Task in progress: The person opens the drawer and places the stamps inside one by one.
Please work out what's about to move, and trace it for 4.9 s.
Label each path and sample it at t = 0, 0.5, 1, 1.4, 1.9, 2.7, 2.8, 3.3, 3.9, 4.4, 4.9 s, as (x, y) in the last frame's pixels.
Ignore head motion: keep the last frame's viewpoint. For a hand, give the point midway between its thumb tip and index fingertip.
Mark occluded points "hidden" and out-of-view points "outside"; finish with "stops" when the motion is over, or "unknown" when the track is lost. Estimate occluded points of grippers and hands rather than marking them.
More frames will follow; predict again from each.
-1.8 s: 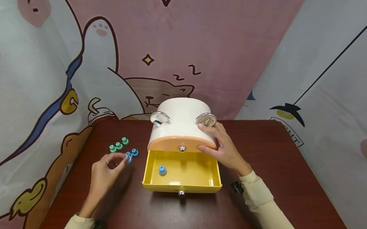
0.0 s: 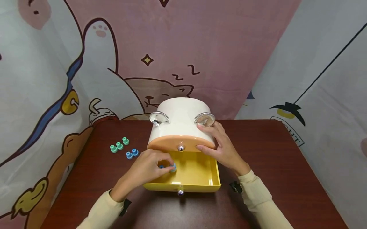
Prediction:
blue stamp: (129, 155) (129, 155) (129, 155) (129, 155) (129, 155) (129, 155) (130, 155) (132, 158) (134, 156) (145, 154) (169, 159)
left hand: (177, 169) (180, 171) (174, 165) (160, 161) (138, 152) (131, 156) (131, 156) (133, 159) (134, 157) (144, 157) (168, 161)

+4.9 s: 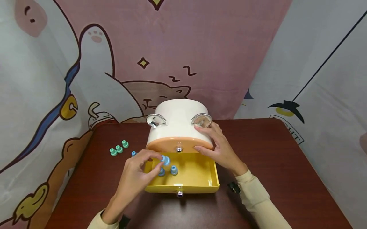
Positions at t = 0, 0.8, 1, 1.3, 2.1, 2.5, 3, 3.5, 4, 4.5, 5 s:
blue stamp: (165, 160) (185, 167) stops
left hand: (165, 163) (187, 168) (190, 169) (191, 170) (174, 161) (151, 157) (138, 153) (137, 153) (138, 153) (139, 157) (139, 158)

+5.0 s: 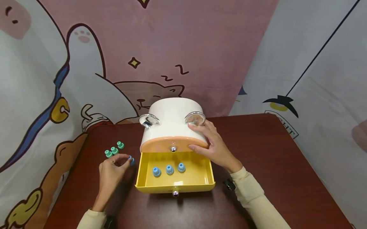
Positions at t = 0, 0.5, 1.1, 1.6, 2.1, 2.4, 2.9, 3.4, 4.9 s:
blue stamp: (131, 161) (128, 157) (156, 157) (180, 161) (193, 166) stops
left hand: (134, 159) (129, 156) (157, 158) (183, 162) (196, 167) (199, 166) (200, 166) (193, 169) (179, 194)

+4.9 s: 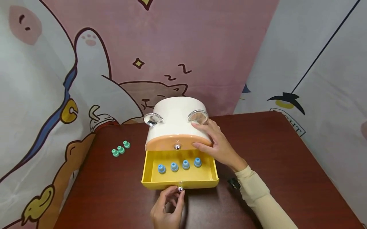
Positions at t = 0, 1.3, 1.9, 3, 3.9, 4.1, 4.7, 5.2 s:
yellow drawer: (180, 171) (177, 156) stops
pale green drawer: hidden (182, 164) (181, 164) (179, 164) (182, 177) stops
left hand: (183, 190) (183, 159) (184, 165) (186, 168) (187, 195) (186, 197) (150, 198) (126, 175)

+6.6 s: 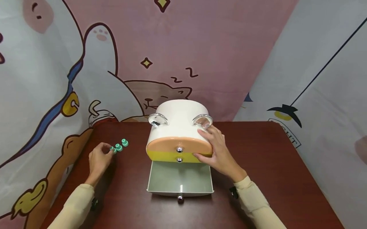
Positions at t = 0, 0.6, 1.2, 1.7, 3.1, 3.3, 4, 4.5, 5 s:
green stamp: (114, 150) (114, 153) (127, 158) (151, 163) (177, 173) stops
left hand: (114, 149) (114, 153) (126, 158) (151, 163) (180, 174) (179, 173) (159, 164) (126, 151) (118, 146)

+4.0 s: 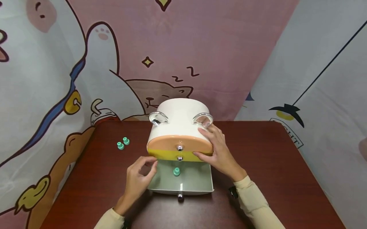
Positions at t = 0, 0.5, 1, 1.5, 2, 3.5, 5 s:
green stamp: (120, 146) (120, 146) (120, 146) (122, 146) (123, 148) (170, 170) (189, 175)
left hand: (160, 162) (127, 150) (119, 145) (122, 146) (124, 147) (171, 171) (191, 176)

